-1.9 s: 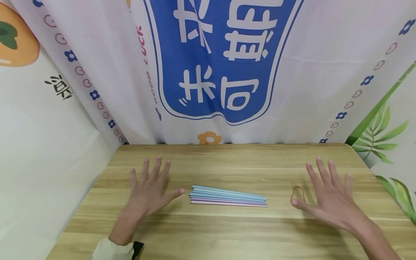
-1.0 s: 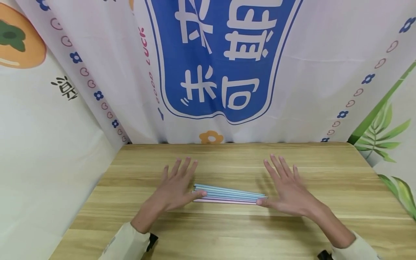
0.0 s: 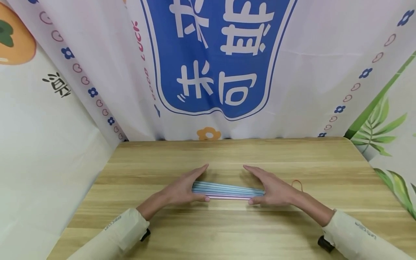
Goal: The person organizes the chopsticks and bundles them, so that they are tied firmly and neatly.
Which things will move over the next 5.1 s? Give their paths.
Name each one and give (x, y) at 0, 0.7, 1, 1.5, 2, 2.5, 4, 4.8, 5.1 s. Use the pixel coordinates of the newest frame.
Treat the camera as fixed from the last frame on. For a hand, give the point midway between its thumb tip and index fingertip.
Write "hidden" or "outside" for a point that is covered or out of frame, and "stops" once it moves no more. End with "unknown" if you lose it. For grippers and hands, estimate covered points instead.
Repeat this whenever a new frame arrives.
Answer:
bunch of blue and pink chopsticks: (229, 192) (228, 192) (228, 192) (229, 193) (228, 193) (229, 194) (230, 193) (235, 173) (235, 171)
left hand: (204, 181) (203, 185) (203, 187) (204, 189) (205, 189) (204, 191) (206, 194) (208, 175) (207, 172)
right hand: (240, 183) (240, 188) (240, 190) (240, 191) (241, 191) (242, 192) (245, 192) (250, 177) (250, 176)

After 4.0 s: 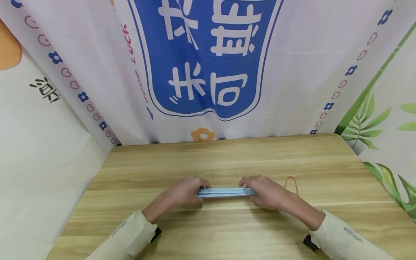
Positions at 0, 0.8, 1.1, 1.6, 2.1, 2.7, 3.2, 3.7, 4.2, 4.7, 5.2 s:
bunch of blue and pink chopsticks: (225, 193) (230, 173) (229, 171) (229, 173) (229, 174) (229, 175) (230, 174) (229, 173) (230, 170) (231, 173) (234, 172)
left hand: (201, 195) (202, 176) (202, 173) (206, 175) (210, 176) (212, 180) (211, 178) stops
right hand: (241, 191) (244, 176) (244, 174) (242, 175) (240, 176) (239, 178) (238, 177) (237, 176) (245, 166) (246, 160) (249, 157)

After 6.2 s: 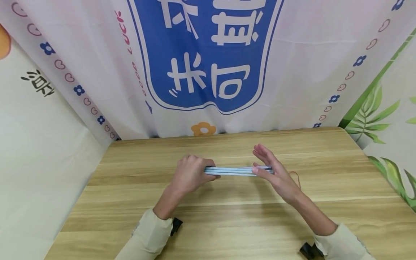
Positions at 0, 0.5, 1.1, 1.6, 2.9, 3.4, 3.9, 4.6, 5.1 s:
red rubber band: (294, 181) (294, 181) (294, 181) (294, 181) (294, 181) (294, 181) (295, 191) (282, 177) (272, 180)
right hand: (250, 155) (253, 153) (253, 152) (256, 152) (277, 175) (279, 185) (279, 185) (273, 166) (260, 163)

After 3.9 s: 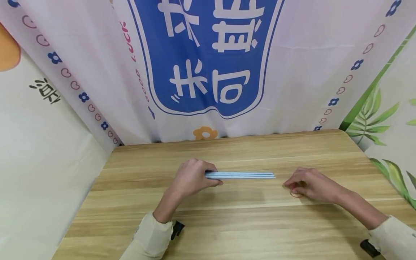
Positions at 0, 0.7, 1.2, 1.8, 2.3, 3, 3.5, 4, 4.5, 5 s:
bunch of blue and pink chopsticks: (233, 176) (235, 177) (235, 177) (233, 172) (230, 165) (229, 165) (229, 163) (232, 165) (240, 170) (240, 174)
red rubber band: (295, 190) (282, 174) (272, 174) (260, 172) (262, 166) (259, 170) (257, 175) (263, 173) (266, 176) (272, 177)
left hand: (214, 181) (215, 183) (216, 183) (214, 179) (213, 176) (212, 175) (211, 175) (214, 172) (221, 177) (218, 179)
right hand: (282, 188) (275, 169) (261, 165) (259, 173) (261, 173) (251, 191) (255, 176) (252, 176) (262, 168) (272, 165)

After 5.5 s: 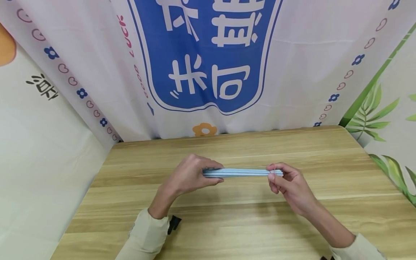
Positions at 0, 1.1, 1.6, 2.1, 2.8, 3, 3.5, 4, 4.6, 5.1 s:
bunch of blue and pink chopsticks: (240, 173) (238, 164) (230, 158) (229, 155) (235, 160) (237, 160) (237, 169) stops
red rubber band: (273, 173) (267, 166) (258, 166) (257, 159) (268, 162) (269, 162) (273, 172) (272, 174) (265, 173) (265, 171)
left hand: (217, 177) (217, 169) (211, 166) (209, 163) (215, 165) (215, 166) (215, 172) stops
right hand: (262, 173) (260, 174) (249, 187) (256, 172) (266, 161) (268, 161) (267, 164) (266, 176) (269, 176) (264, 174)

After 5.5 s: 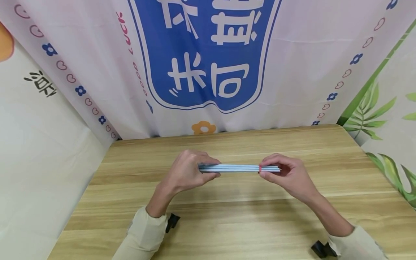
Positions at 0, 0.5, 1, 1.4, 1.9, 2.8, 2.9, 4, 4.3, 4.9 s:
red rubber band: (261, 168) (254, 169) (251, 168) (249, 166) (249, 170) (254, 164) (255, 165) (254, 168) stops
left hand: (214, 171) (216, 172) (216, 172) (215, 170) (218, 173) (213, 169) (215, 170) (220, 172) stops
right hand: (255, 170) (247, 170) (240, 169) (247, 166) (242, 171) (251, 165) (250, 167) (248, 171) (245, 171) (243, 172)

